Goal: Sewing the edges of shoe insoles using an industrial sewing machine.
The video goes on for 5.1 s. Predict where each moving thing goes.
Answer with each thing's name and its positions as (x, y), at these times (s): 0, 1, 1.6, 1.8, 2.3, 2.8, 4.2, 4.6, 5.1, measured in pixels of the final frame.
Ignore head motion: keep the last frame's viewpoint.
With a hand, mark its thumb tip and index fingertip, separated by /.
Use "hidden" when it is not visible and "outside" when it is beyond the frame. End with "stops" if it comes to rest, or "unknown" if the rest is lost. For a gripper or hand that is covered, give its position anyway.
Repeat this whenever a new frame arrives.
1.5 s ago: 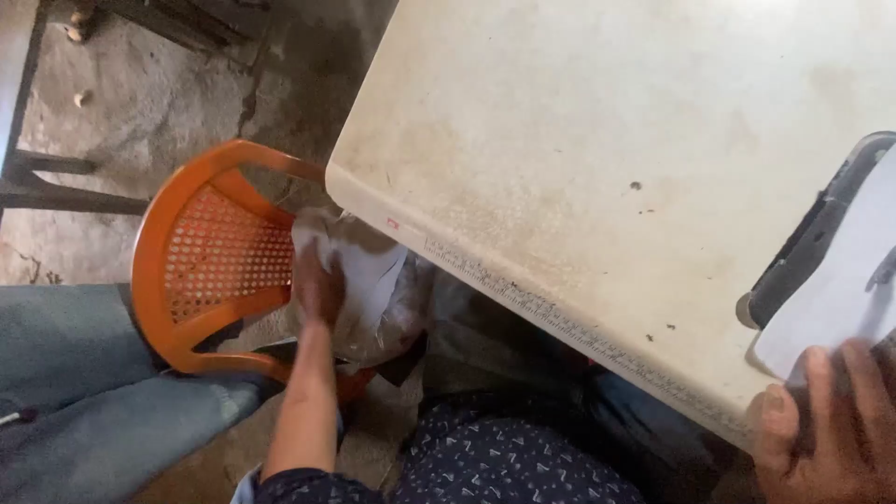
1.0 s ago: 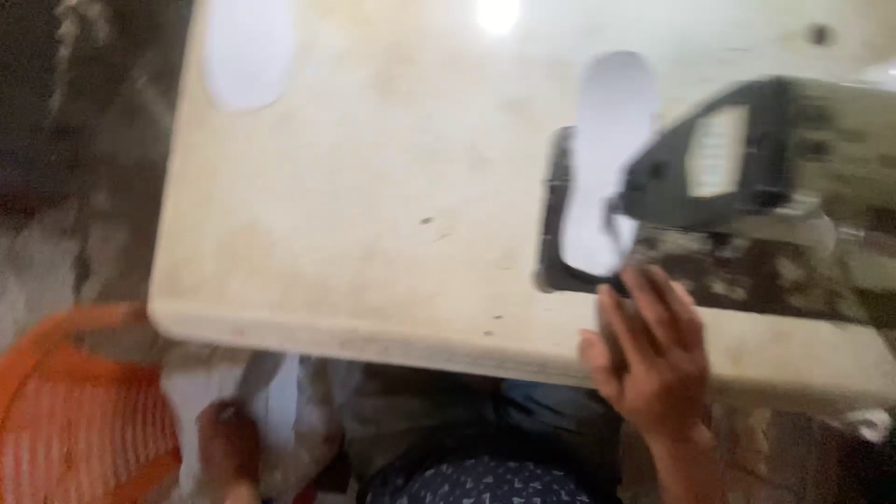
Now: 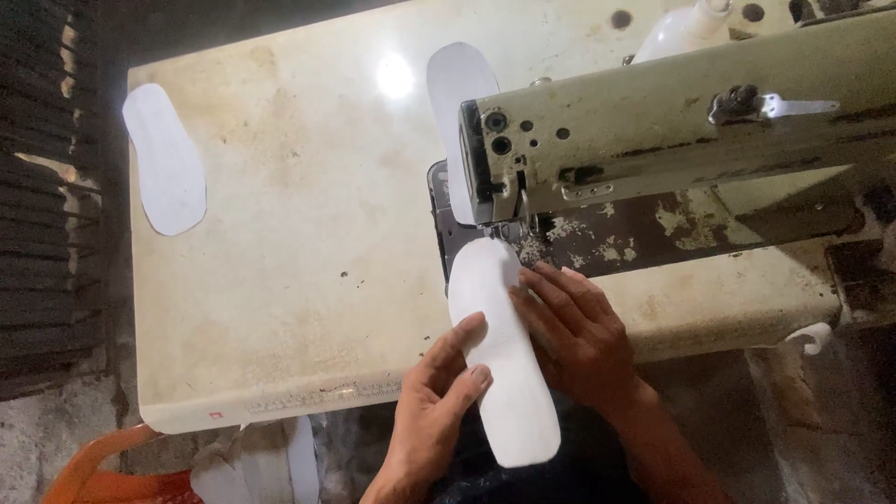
white insole: (454, 129) (391, 89) (241, 114) (249, 70) stops
white insole: (500, 350) (489, 309) (468, 264) (460, 246) (467, 214) (457, 144) (457, 144) (457, 144) (457, 99)
white rectangular strip: hidden hidden hidden hidden (298, 463) (298, 463) (502, 349) (500, 342) (499, 333)
left hand: (482, 374)/(478, 324) (382, 133)/(370, 94) (222, 158)/(173, 144) (190, 180)/(145, 155) (241, 474)/(213, 478) (280, 480)/(260, 494) (483, 338)/(483, 301) (479, 319)/(477, 274) (412, 148)/(415, 91)
right hand: (523, 330)/(513, 292) (527, 336)/(491, 316) (515, 355)/(488, 311) (506, 338)/(485, 306) (508, 332)/(513, 290) (506, 330)/(508, 290) (522, 325)/(510, 293) (519, 335)/(504, 309) (518, 322)/(501, 303)

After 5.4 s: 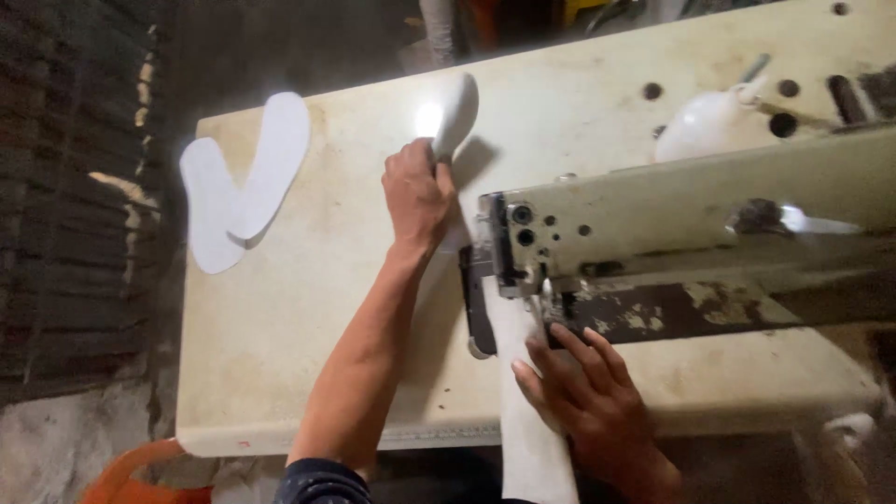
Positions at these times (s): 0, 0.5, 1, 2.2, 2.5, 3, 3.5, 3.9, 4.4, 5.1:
white insole: (448, 140) (264, 170) (257, 179) (289, 141) stops
white rectangular strip: (526, 392) (519, 376) (505, 376) (461, 328) (482, 300) (493, 259) (508, 176) (508, 176) (508, 176) (231, 167)
white insole: hidden hidden hidden hidden outside (490, 479) (531, 442) (526, 390) (505, 350) (464, 305)
left hand: (436, 161)/(435, 160) (278, 198)/(240, 176) (258, 208)/(209, 179) outside outside (461, 456)/(462, 424) (486, 422)/(485, 381) (483, 377)/(485, 340) (477, 215)/(457, 164) (242, 179)/(190, 152)
right hand: (536, 381)/(514, 367) (531, 392)/(513, 369) (524, 390)/(505, 374) (512, 432)/(501, 366) (528, 393)/(511, 367) (533, 403)/(526, 359) (546, 395)/(532, 367) (536, 395)/(514, 367) (549, 397)/(510, 371) (525, 394)/(508, 367)

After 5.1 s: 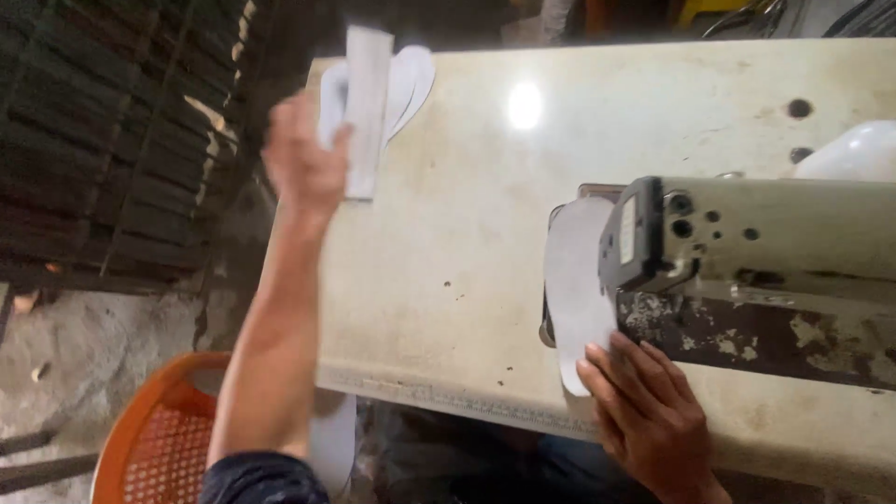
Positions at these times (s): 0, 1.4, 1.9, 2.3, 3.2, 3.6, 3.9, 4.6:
white insole: (577, 294) (576, 245) (607, 218) (607, 218) (607, 218) (607, 218) (568, 132) (369, 125)
white insole: hidden hidden (354, 392) (600, 439) (621, 402) (613, 382) (605, 360) (553, 292)
left hand: (346, 128)/(308, 94) (310, 448)/(303, 454) (332, 411)/(333, 393) (529, 403)/(542, 382) (570, 396)/(586, 356) (568, 217)/(539, 194) (557, 164)/(545, 144) (209, 271)/(185, 258)
right hand: (594, 397)/(579, 366) (568, 376)/(577, 340) (575, 388)/(592, 349) (596, 395)/(586, 371) (614, 407)/(598, 370) (606, 403)/(590, 357) (621, 415)/(579, 365) (590, 402)/(582, 357)

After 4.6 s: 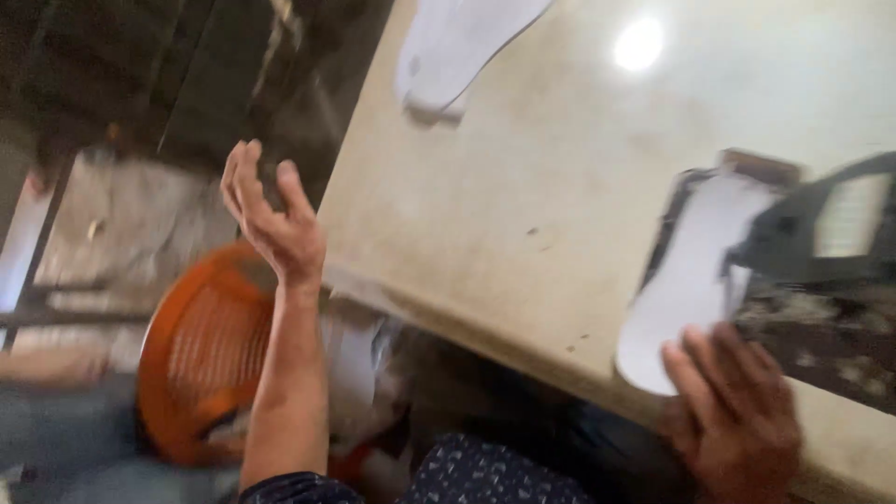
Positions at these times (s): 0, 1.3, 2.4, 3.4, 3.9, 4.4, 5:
white insole: (696, 277) (812, 183) (812, 183) (632, 122) (459, 29) stops
white insole: hidden (587, 414) (720, 380) (755, 303) (709, 272) (679, 285) (717, 227)
left hand: (280, 166)/(257, 145) (527, 348)/(536, 321) outside (599, 156)/(576, 121) (353, 44)/(345, 20) (339, 343)/(319, 331) (268, 334)/(261, 339)
right hand: (671, 400)/(670, 350) (664, 392)/(697, 356) (729, 406)/(703, 356) (636, 393)/(685, 341) (663, 367)/(690, 342) (690, 370)/(714, 340) (656, 366)/(707, 327)

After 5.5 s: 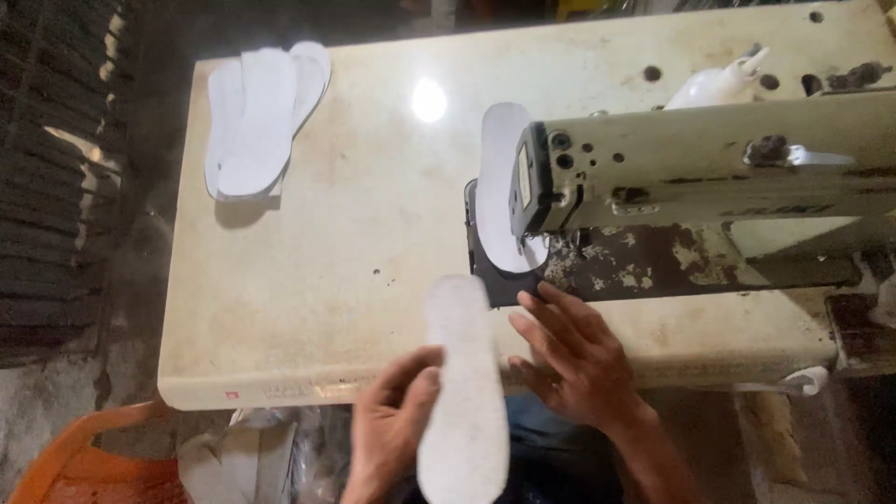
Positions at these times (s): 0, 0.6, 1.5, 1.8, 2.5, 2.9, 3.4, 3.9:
white insole: (501, 189) (501, 189) (494, 130) (422, 134) (243, 153) stops
white insole: (461, 392) (508, 357) (510, 323) (510, 304) (531, 261) (526, 262) (524, 238) (233, 120)
white insole: hidden hidden hidden hidden hidden hidden (206, 485) (164, 421)
left hand: (430, 377)/(436, 359) (498, 349)/(506, 323) (497, 173)/(461, 130) (414, 151)/(389, 107) (83, 299)/(44, 287) (242, 471)/(213, 471) (225, 496)/outside (192, 467)/(181, 463)
right hand: (512, 358)/(513, 318) (539, 336)/(530, 306) (527, 330)/(518, 306) (541, 347)/(514, 317) (525, 358)/(524, 305) (521, 327)/(530, 296) (514, 325)/(528, 289) (505, 338)/(517, 295)

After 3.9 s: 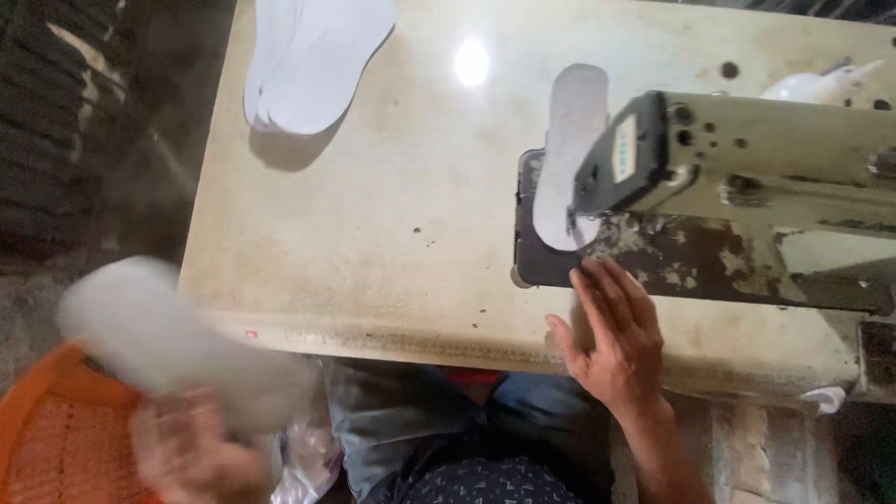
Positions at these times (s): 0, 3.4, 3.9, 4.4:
white insole: (182, 350) hidden hidden (558, 164)
left hand: (207, 400)/(196, 395) (159, 361)/(123, 348) (259, 440)/(228, 445) (258, 436)/(248, 428)

